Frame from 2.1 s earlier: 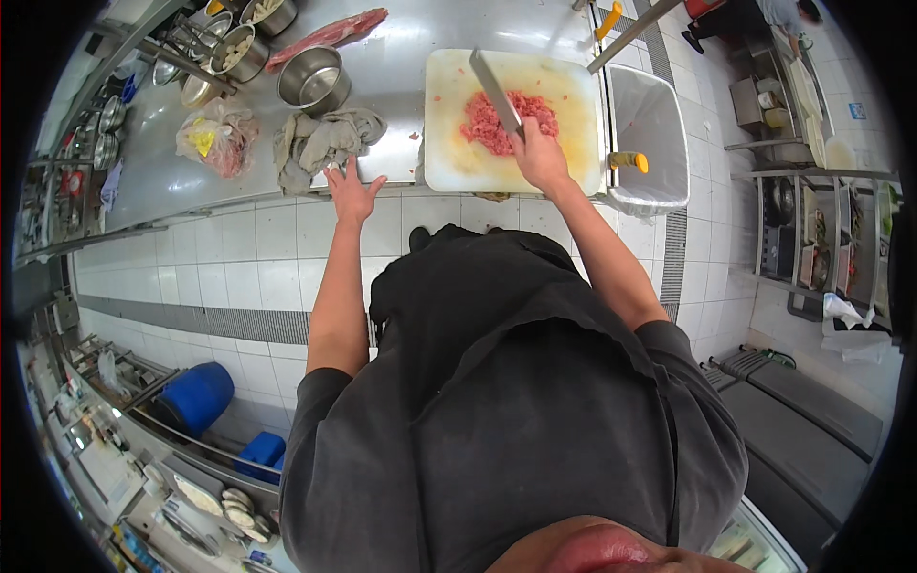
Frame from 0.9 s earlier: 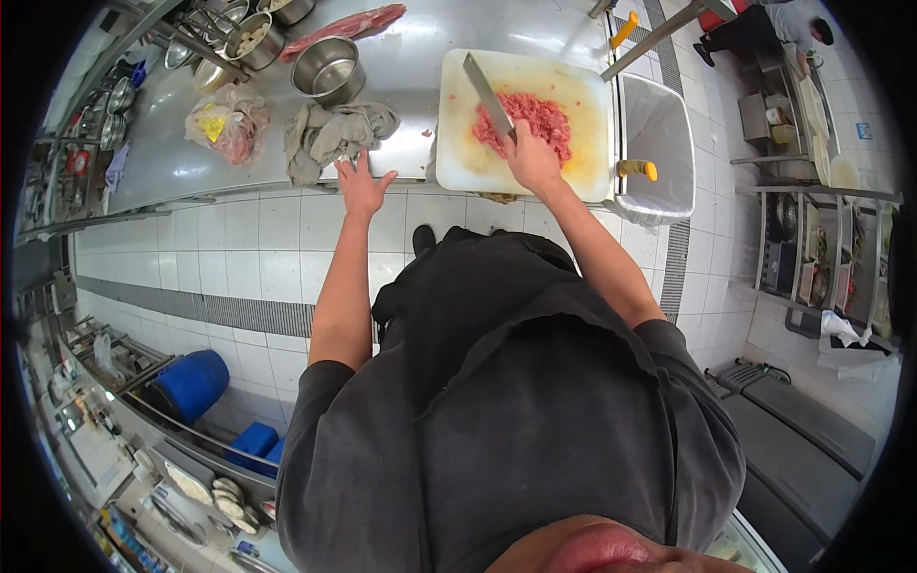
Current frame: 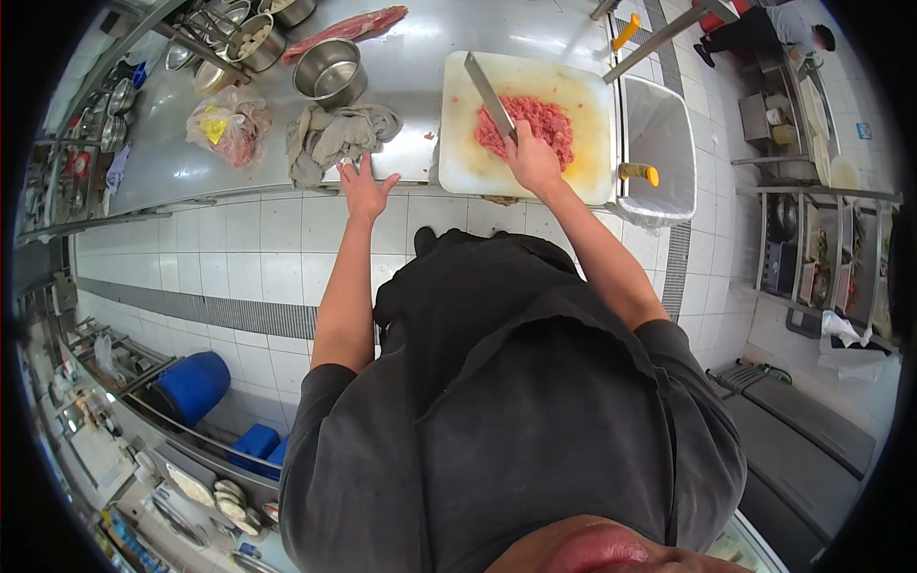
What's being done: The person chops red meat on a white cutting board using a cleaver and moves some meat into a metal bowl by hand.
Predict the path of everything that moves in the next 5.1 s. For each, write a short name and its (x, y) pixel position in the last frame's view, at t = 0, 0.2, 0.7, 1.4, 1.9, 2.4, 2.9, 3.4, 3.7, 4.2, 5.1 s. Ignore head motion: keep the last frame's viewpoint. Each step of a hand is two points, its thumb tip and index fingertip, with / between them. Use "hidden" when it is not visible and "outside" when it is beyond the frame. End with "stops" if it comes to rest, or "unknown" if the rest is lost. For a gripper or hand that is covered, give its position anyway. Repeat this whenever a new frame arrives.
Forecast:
steel cleaver: (490, 96) (469, 96) (501, 82) (477, 122) (564, 91) (558, 114) (559, 105) (510, 95) (510, 95) (517, 120) (506, 128)
right hand: (508, 141)/(520, 135) (495, 139)/(508, 135) (513, 137)/(525, 133) (507, 158)/(517, 151) (567, 148)/(577, 141) (568, 155)/(579, 150) (565, 149)/(576, 142) (528, 152)/(539, 145) (527, 153)/(538, 148) (537, 165)/(549, 158) (535, 171)/(545, 164)

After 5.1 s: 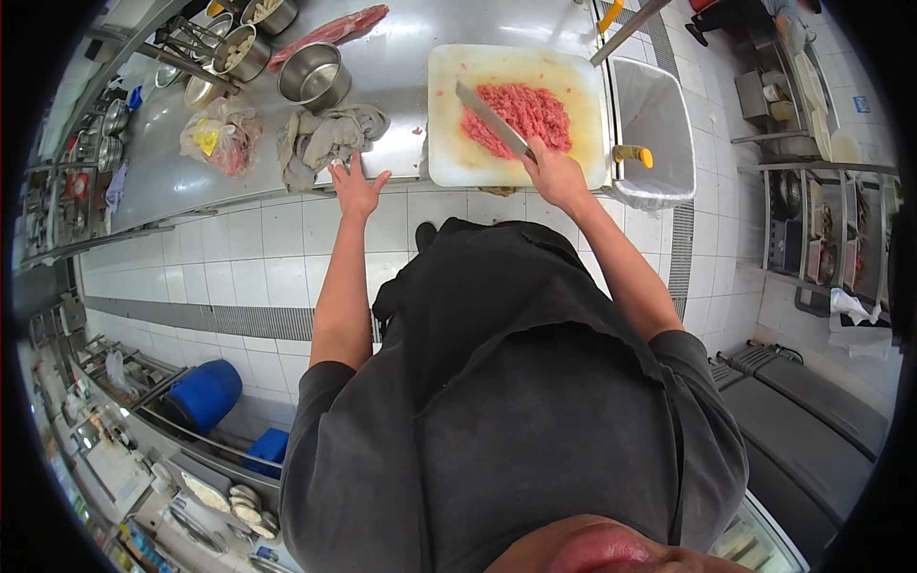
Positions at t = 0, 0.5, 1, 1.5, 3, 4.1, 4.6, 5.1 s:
steel cleaver: (493, 119) (498, 123) (500, 132) (496, 117) (533, 121) (576, 87) (585, 100) (582, 124)
right hand: (526, 160)/(535, 153) (528, 162)/(538, 156) (531, 167)/(541, 162) (542, 152)/(551, 146) (582, 126)/(583, 128) (575, 137)/(587, 130) (586, 150)/(595, 146) (591, 166)/(599, 165)

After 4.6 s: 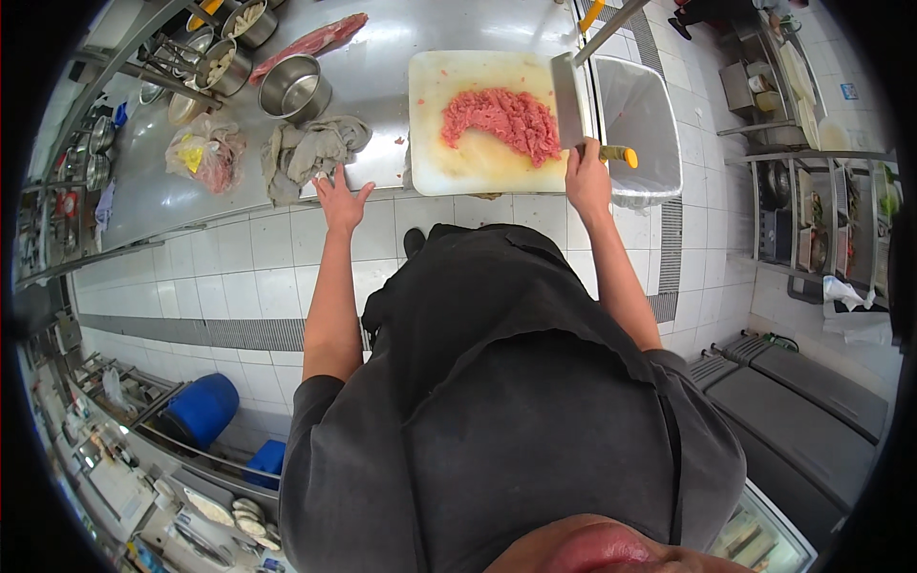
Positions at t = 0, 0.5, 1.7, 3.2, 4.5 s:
steel cleaver: (567, 102) (565, 127) (544, 102) (503, 85) (490, 115)
right hand: (569, 153)/(579, 148) (575, 169)/(584, 167) (553, 152)/(566, 144) (517, 138)/(529, 133) (511, 151)/(522, 144)

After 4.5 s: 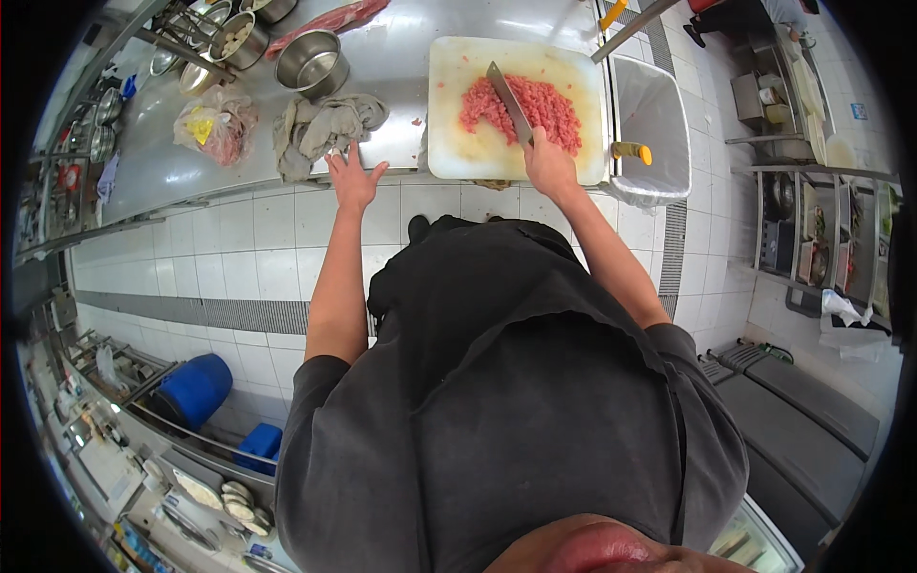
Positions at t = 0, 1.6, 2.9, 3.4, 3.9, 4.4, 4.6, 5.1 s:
steel cleaver: (510, 103) (498, 103) (499, 130) (488, 131) (593, 157) (530, 108) (550, 73) (544, 110)
right hand: (528, 141)/(540, 135) (522, 158)/(530, 154) (525, 168)/(534, 161) (519, 171)/(528, 163) (593, 185)/(594, 196) (557, 148)/(564, 146) (563, 129)/(573, 124) (558, 149)/(569, 147)

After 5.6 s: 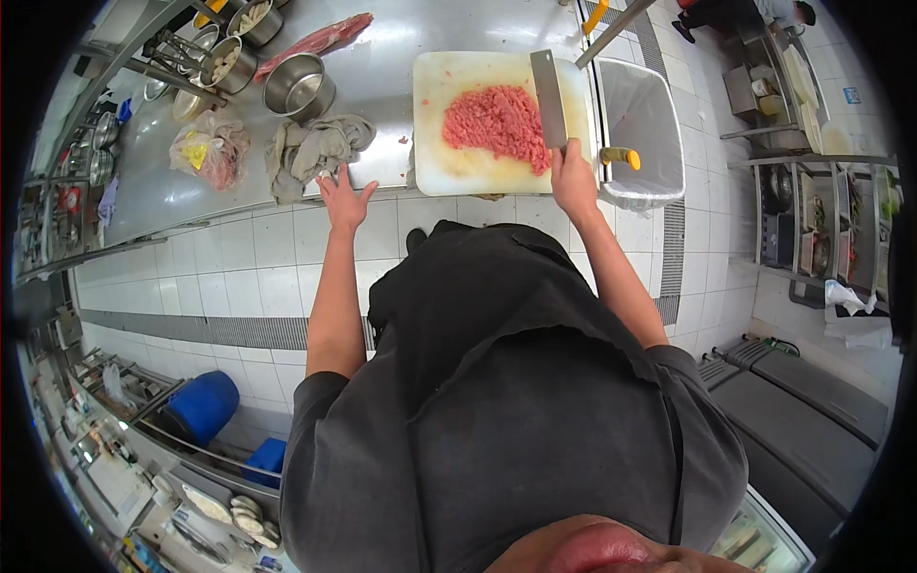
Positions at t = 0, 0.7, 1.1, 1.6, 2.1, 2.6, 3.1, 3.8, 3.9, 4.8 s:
steel cleaver: (549, 100) (529, 125) (518, 114) (503, 124) (505, 103) (504, 131) (504, 130) (506, 125) (503, 118) (506, 128)
right hand: (552, 153)/(563, 153) (548, 159)/(560, 155) (546, 149)/(555, 143) (534, 149)/(543, 145) (536, 153)/(547, 150) (535, 162)/(546, 157) (535, 159)/(544, 155) (533, 159)/(542, 153) (532, 159)/(541, 154) (543, 149)/(550, 146)

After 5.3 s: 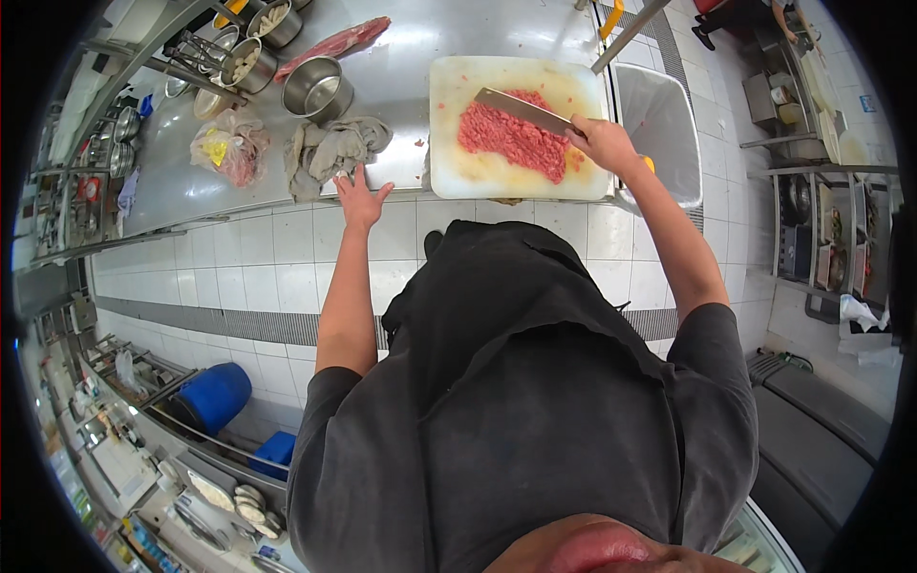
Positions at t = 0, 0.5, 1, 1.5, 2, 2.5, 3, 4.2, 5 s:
steel cleaver: (524, 112) (524, 125) (569, 93) (502, 126) (503, 121) (587, 140) (558, 124) (519, 116) (515, 100)
pile of minced red meat: (514, 135) (514, 135) (514, 135) (516, 149) (515, 140) (515, 140) (508, 130) (495, 129) (495, 129)
right hand: (571, 135)/(579, 131) (570, 135)/(574, 130) (595, 105)/(598, 103) (559, 145)/(553, 132) (525, 161)/(538, 159) (588, 182)/(584, 189) (554, 157)/(557, 162) (536, 152)/(547, 150) (523, 151)/(534, 141)

